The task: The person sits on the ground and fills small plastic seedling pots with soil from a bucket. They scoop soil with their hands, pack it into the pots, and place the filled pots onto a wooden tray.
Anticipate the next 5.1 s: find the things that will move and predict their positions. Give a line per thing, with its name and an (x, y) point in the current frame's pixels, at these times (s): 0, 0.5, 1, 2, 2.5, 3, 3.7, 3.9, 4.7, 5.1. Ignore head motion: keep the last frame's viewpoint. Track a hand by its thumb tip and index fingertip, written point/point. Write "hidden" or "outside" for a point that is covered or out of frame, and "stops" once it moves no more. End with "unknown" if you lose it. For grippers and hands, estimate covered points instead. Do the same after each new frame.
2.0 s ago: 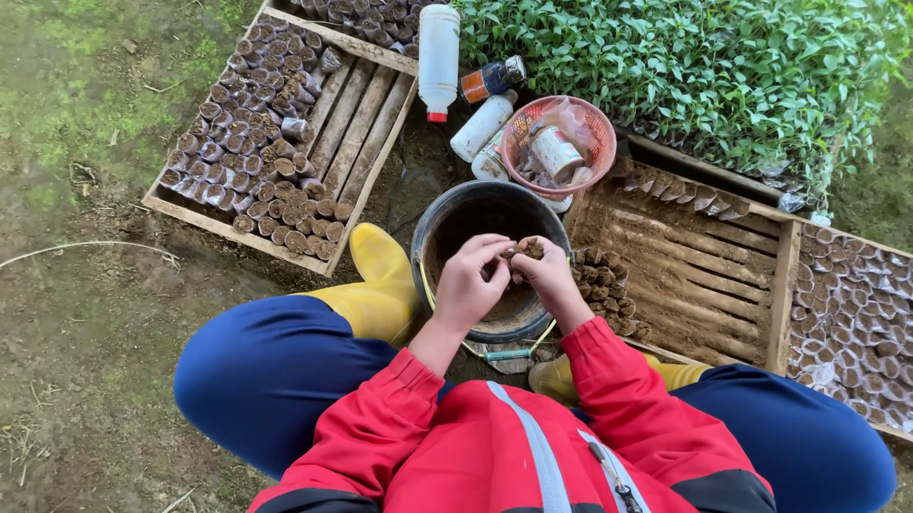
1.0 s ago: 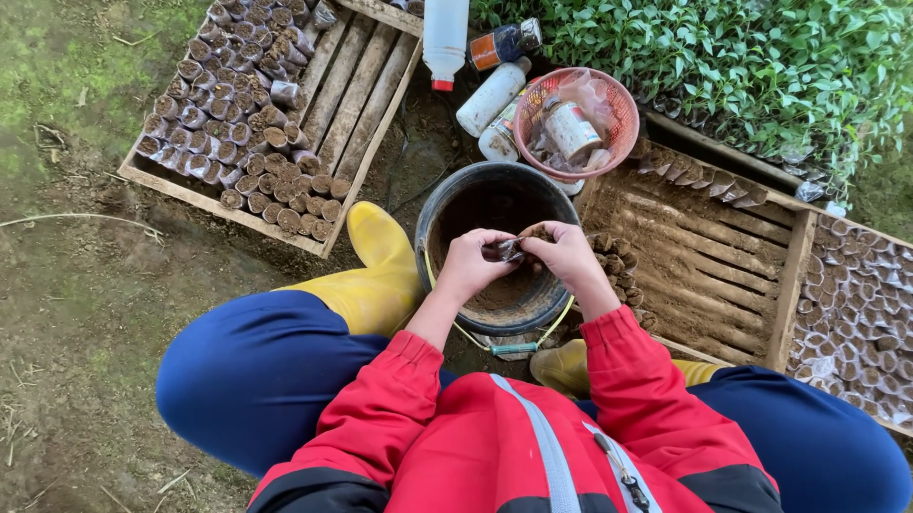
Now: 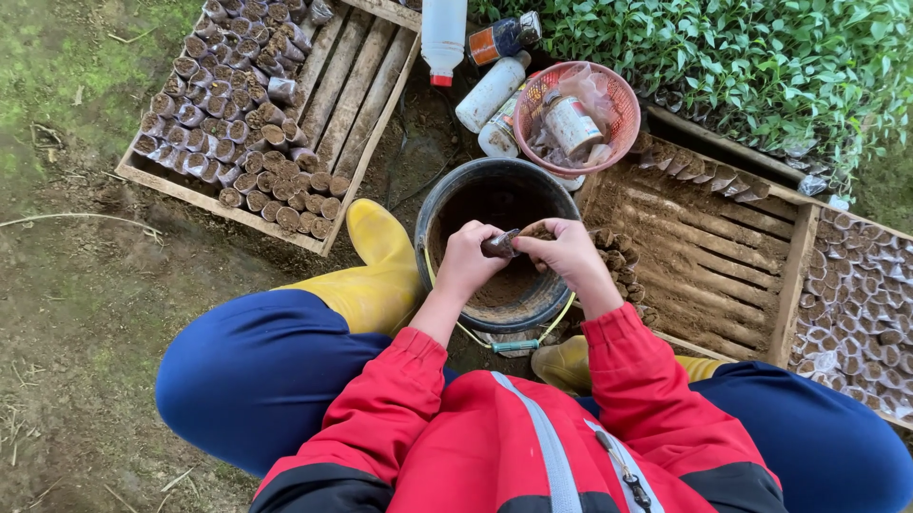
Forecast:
left hand: (504, 257)/(504, 241) (509, 257)/(507, 244) (523, 270)/(521, 248) (522, 267)/(520, 240) (526, 272)/(520, 246) (522, 269)/(519, 246) (515, 265)/(516, 236) (516, 259)/(513, 234) (506, 259)/(501, 231) (500, 257)/(496, 223)
right hand: (519, 244)/(525, 237) (527, 221)/(527, 220) (558, 196)/(553, 224) (518, 254)/(527, 243) (547, 200)/(546, 222) (548, 204)/(528, 234) (513, 243)/(523, 231) (513, 250)/(517, 230) (491, 311)/(487, 303) (516, 253)/(517, 236)

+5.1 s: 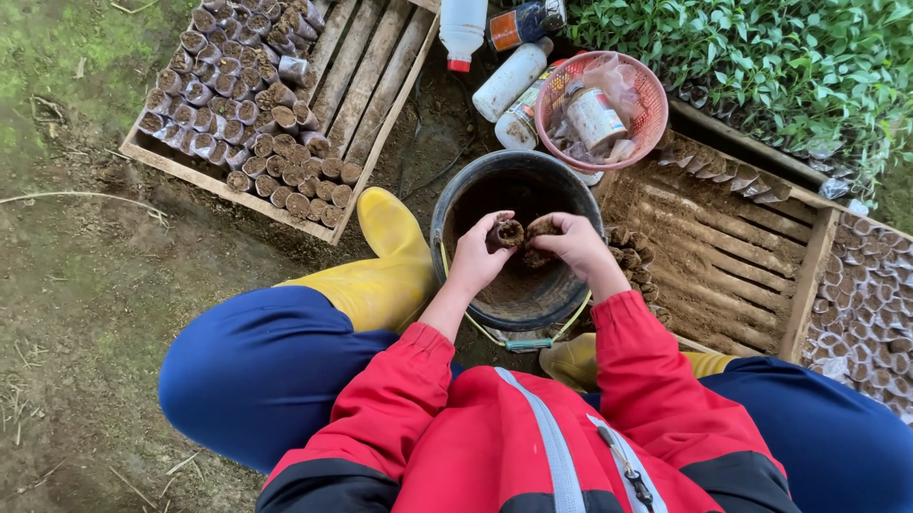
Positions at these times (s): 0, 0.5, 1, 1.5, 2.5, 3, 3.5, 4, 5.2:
small plastic seedling pot: (505, 235) (512, 236) (502, 237) (513, 233) (524, 234) (513, 233) (526, 239) (600, 254) (706, 290)
left hand: (515, 247)/(513, 211) (517, 251)/(512, 222) (507, 249)/(505, 220) (512, 247)/(508, 213) (509, 251)/(496, 207) (506, 249)/(494, 207) (495, 251)/(492, 206) (498, 254)/(494, 218) (601, 279)/(624, 287)
right hand: (531, 243)/(533, 225) (529, 237)/(515, 216) (542, 265)/(503, 205) (541, 256)/(521, 192) (529, 253)/(509, 202) (532, 262)/(504, 204) (517, 255)/(504, 211) (547, 268)/(540, 238) (645, 299)/(650, 284)

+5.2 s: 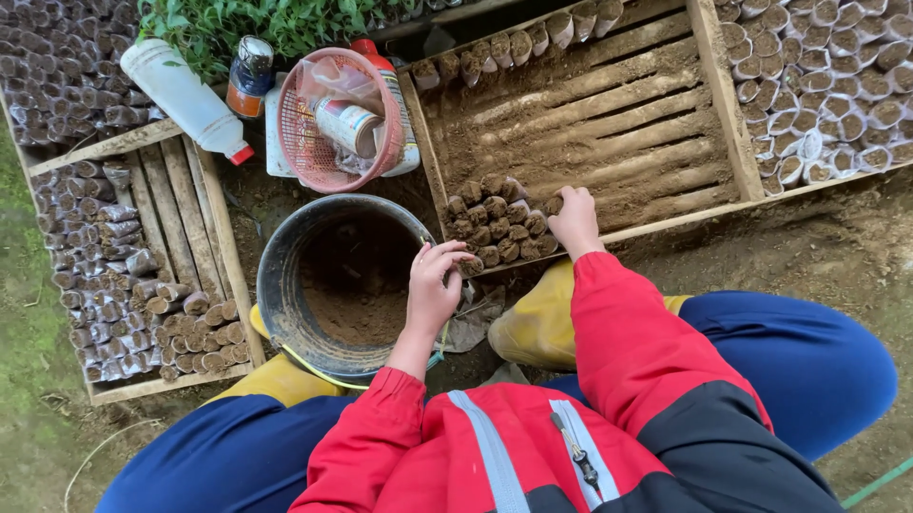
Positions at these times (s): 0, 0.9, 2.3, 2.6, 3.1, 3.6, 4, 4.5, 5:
small plastic seedling pot: (553, 207) (534, 245) stops
small plastic seedling pot: hidden hidden hidden (366, 266) (364, 270) (365, 272) (360, 270) (341, 285) (349, 289)
left hand: (455, 266)/(474, 262) (411, 270)/(423, 262) (371, 302)/(354, 281) (367, 280)/(358, 270) (360, 280)/(353, 272) (361, 280)/(356, 272) (366, 276)/(351, 270) (335, 288)/(334, 298) (344, 293)/(341, 302)
right hand: (558, 218)/(557, 198) (554, 203)/(547, 192) (376, 283)/(366, 255) (379, 277)/(364, 264) (373, 261)/(368, 246) (369, 272)/(371, 266) (376, 268)/(376, 266) (405, 256)/(399, 243) (448, 327)/(446, 315)

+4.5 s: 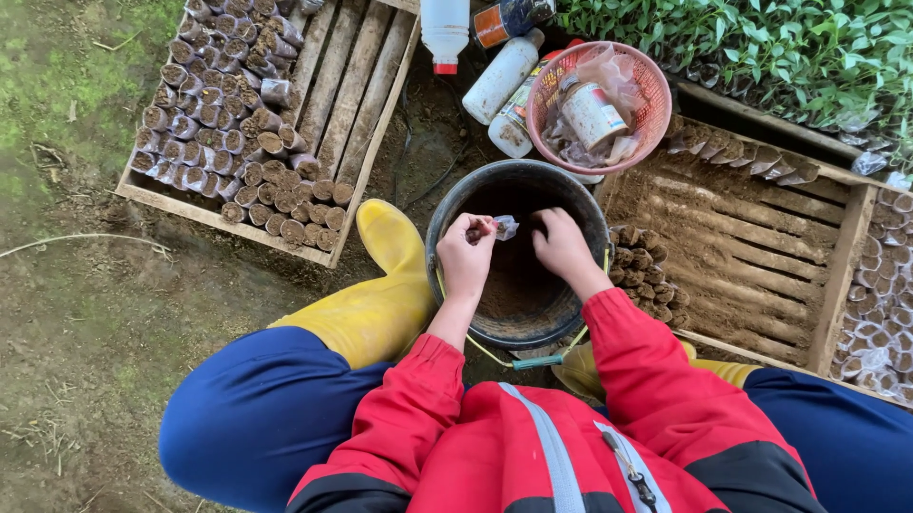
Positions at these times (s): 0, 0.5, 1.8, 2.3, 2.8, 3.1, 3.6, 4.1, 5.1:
small plastic seedling pot: (502, 227) (509, 235) (524, 253) (525, 252) (523, 253) stops
left hand: (492, 226)/(489, 234) (497, 235)/(496, 242) (518, 254)/(523, 245) (519, 259)/(525, 246) stops
right hand: (535, 233)/(533, 218) (508, 313)/(506, 302) (564, 173)/(562, 208) (565, 179)/(561, 212) (562, 181)/(559, 218) (557, 184)/(556, 222) (555, 184)/(551, 222) (549, 190)/(541, 220) (544, 191)/(550, 227)

